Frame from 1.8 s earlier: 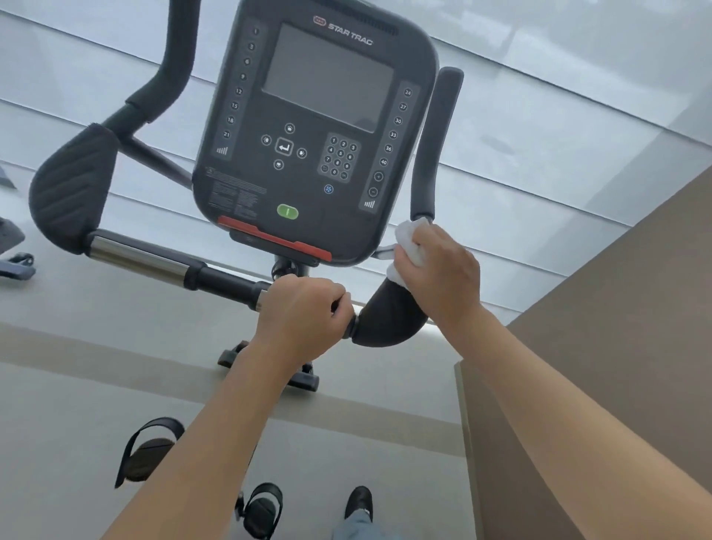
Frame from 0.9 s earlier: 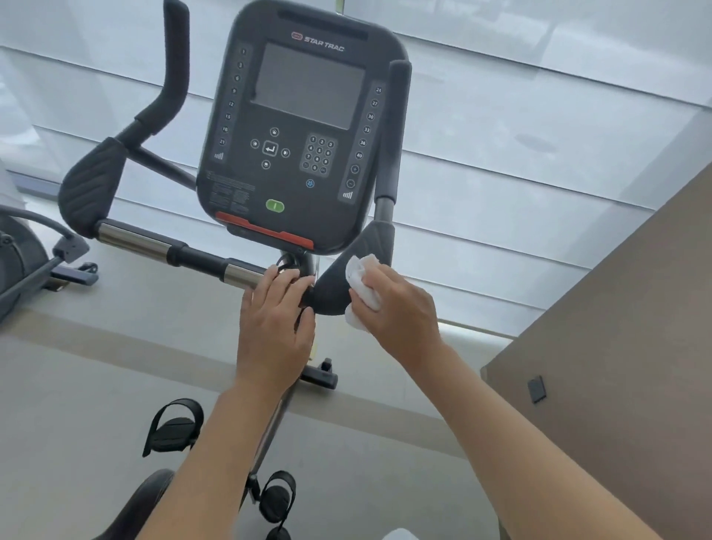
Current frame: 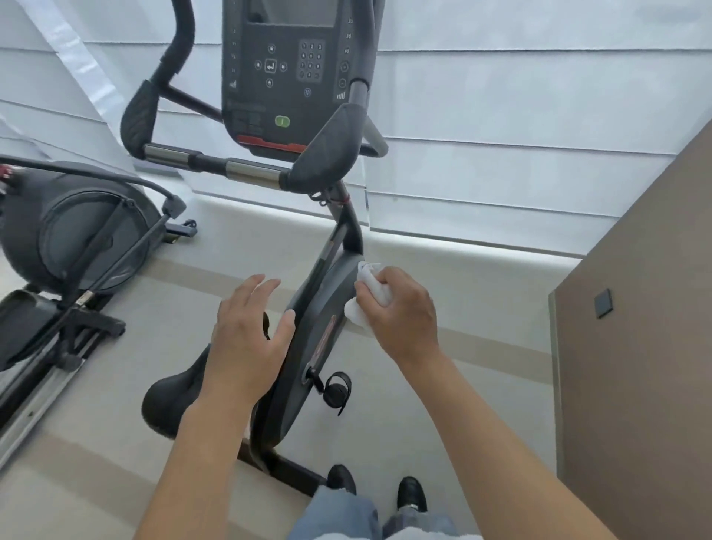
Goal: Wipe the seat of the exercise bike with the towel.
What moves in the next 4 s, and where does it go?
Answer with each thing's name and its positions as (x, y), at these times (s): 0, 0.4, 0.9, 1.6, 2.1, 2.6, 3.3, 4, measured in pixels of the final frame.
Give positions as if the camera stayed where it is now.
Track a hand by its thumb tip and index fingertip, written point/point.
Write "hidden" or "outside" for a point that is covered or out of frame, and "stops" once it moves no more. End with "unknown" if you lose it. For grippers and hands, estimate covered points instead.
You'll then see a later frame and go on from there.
small white towel: (370, 288) (331, 328) (112, 514) (61, 438) (124, 373) (177, 359) (187, 365) (199, 336)
left hand: (287, 312)/(278, 282) (229, 364)/(222, 324) outside outside (35, 407)/(47, 377) (121, 350)/(139, 333) (147, 395)/(171, 359) (140, 419)/(165, 368)
right hand: (362, 283)/(373, 293) (324, 317)/(336, 330) (97, 506)/(119, 521) (45, 429)/(68, 442) (116, 357)/(127, 372) (175, 346)/(181, 358) (182, 358)/(198, 356) (196, 337)/(200, 344)

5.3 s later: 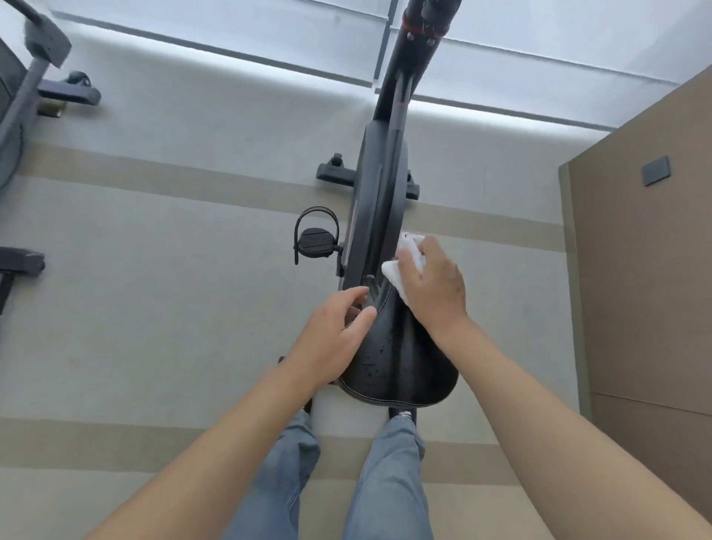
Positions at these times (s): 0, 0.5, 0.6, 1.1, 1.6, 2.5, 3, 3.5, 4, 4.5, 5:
small white towel: (405, 261) (423, 304) (418, 279) (441, 340) (452, 354) (466, 353) (458, 372) (460, 361) (480, 367) (469, 367) (387, 356)
left hand: (370, 308)/(369, 288) (419, 246)/(426, 271) (415, 251)/(419, 275) (438, 272)/(414, 288) (443, 298)/(414, 296) (441, 315)/(416, 301) (438, 315)/(412, 299) (435, 314)/(414, 295) (436, 302)/(416, 299) (436, 297)/(418, 299) (434, 295)/(418, 298)
right hand: (405, 252)/(411, 263) (431, 281)/(437, 308) (435, 254)/(426, 280) (447, 319)/(455, 342) (461, 334)/(462, 356) (481, 349)/(471, 372) (461, 369)/(454, 386) (472, 364)/(459, 377) (486, 374)/(479, 385) (470, 376)/(465, 383) (391, 357)/(360, 365)

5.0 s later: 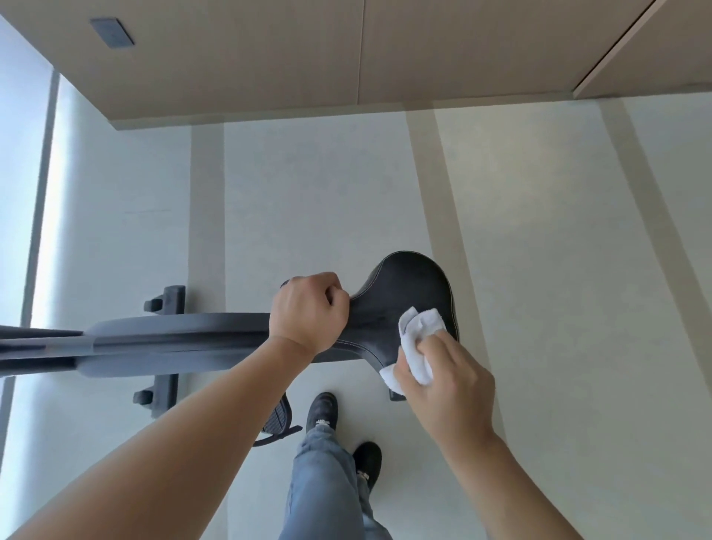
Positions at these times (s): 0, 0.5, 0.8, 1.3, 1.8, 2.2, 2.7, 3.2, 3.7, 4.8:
small white towel: (416, 342) (417, 286) (419, 325) (417, 335) (393, 246) (397, 354) (361, 294) (395, 275) (422, 310) (419, 340)
right hand: (420, 340)/(432, 370) (423, 283)/(433, 299) (427, 315)/(431, 340) (417, 332)/(433, 362) (405, 240)/(419, 250) (407, 358)/(417, 377) (367, 291)/(372, 305) (399, 273)/(407, 282) (429, 300)/(444, 327) (426, 346)/(442, 364)

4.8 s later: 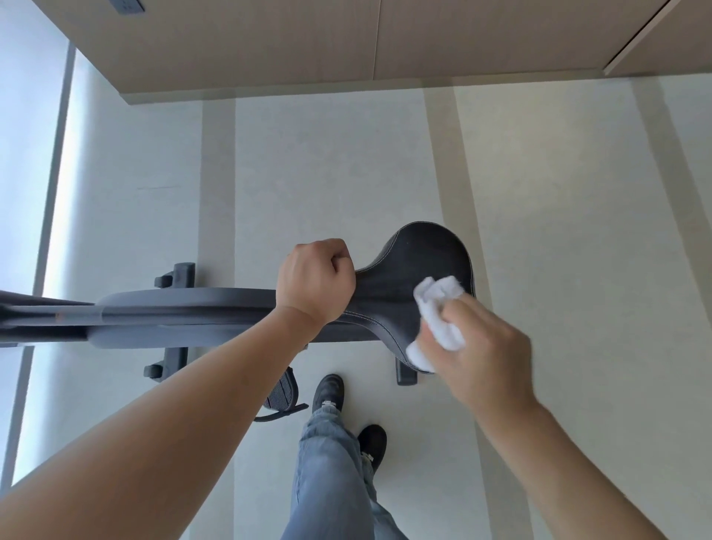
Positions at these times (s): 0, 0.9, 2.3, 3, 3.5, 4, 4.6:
small white towel: (435, 314) (433, 289) (407, 317) (427, 248) (466, 317) (486, 285) (437, 220)
left hand: (334, 263)/(343, 274) (336, 265)/(349, 278) (334, 265)/(346, 278) (351, 259)/(358, 259) (416, 225)/(396, 260) (419, 226)/(407, 255) (407, 224)/(408, 248)
right hand: (442, 320)/(459, 339) (432, 296)/(446, 310) (411, 329)/(413, 327) (431, 242)/(454, 256) (472, 304)/(478, 323) (475, 277)/(505, 296) (428, 202)/(460, 223)

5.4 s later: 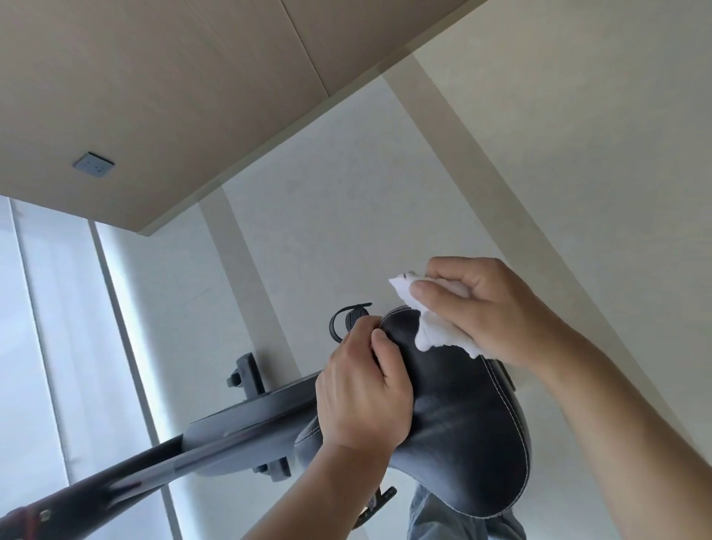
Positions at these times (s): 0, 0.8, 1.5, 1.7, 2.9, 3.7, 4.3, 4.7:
small white towel: (436, 312) (456, 338) (456, 324) (435, 304) (458, 326) (503, 366) (534, 423) (421, 480)
left hand: (376, 334)/(391, 346) (369, 334)/(381, 367) (369, 332)/(381, 366) (369, 334)/(383, 364) (369, 334)/(384, 366) (371, 333)/(387, 364) (374, 336)/(393, 343) (371, 339)/(390, 341)
right hand: (413, 286)/(451, 313) (438, 321)/(484, 347) (446, 301)/(472, 322) (432, 284)/(458, 306) (458, 299)/(473, 321) (510, 340)/(517, 372) (558, 404)/(548, 434) (394, 494)/(414, 510)

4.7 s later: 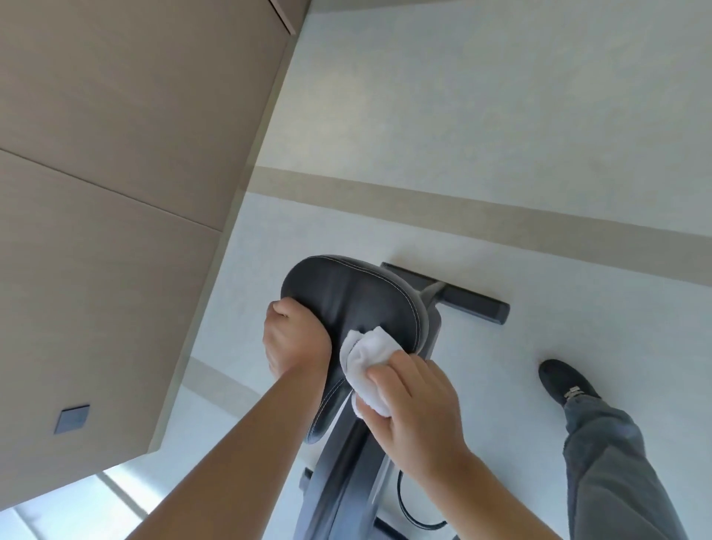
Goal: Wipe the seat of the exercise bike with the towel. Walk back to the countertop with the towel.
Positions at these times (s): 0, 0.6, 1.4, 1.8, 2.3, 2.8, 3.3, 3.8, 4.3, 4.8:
small white towel: (368, 363) (288, 257) (369, 337) (302, 299) (296, 291) (318, 423) (447, 414) hidden hidden hidden
left hand: (275, 309)/(302, 308) (274, 308)/(300, 317) (289, 361)/(312, 372) (312, 425)/(282, 406) (312, 425)/(282, 407) (320, 488)/(294, 463) (277, 481)/(244, 420) unknown
right hand: (363, 390)/(373, 383) (283, 253)/(303, 246) (375, 352)/(386, 346) (300, 313)/(314, 304) (286, 285)/(300, 279) (315, 439)/(323, 414) (414, 396)/(463, 390) unknown

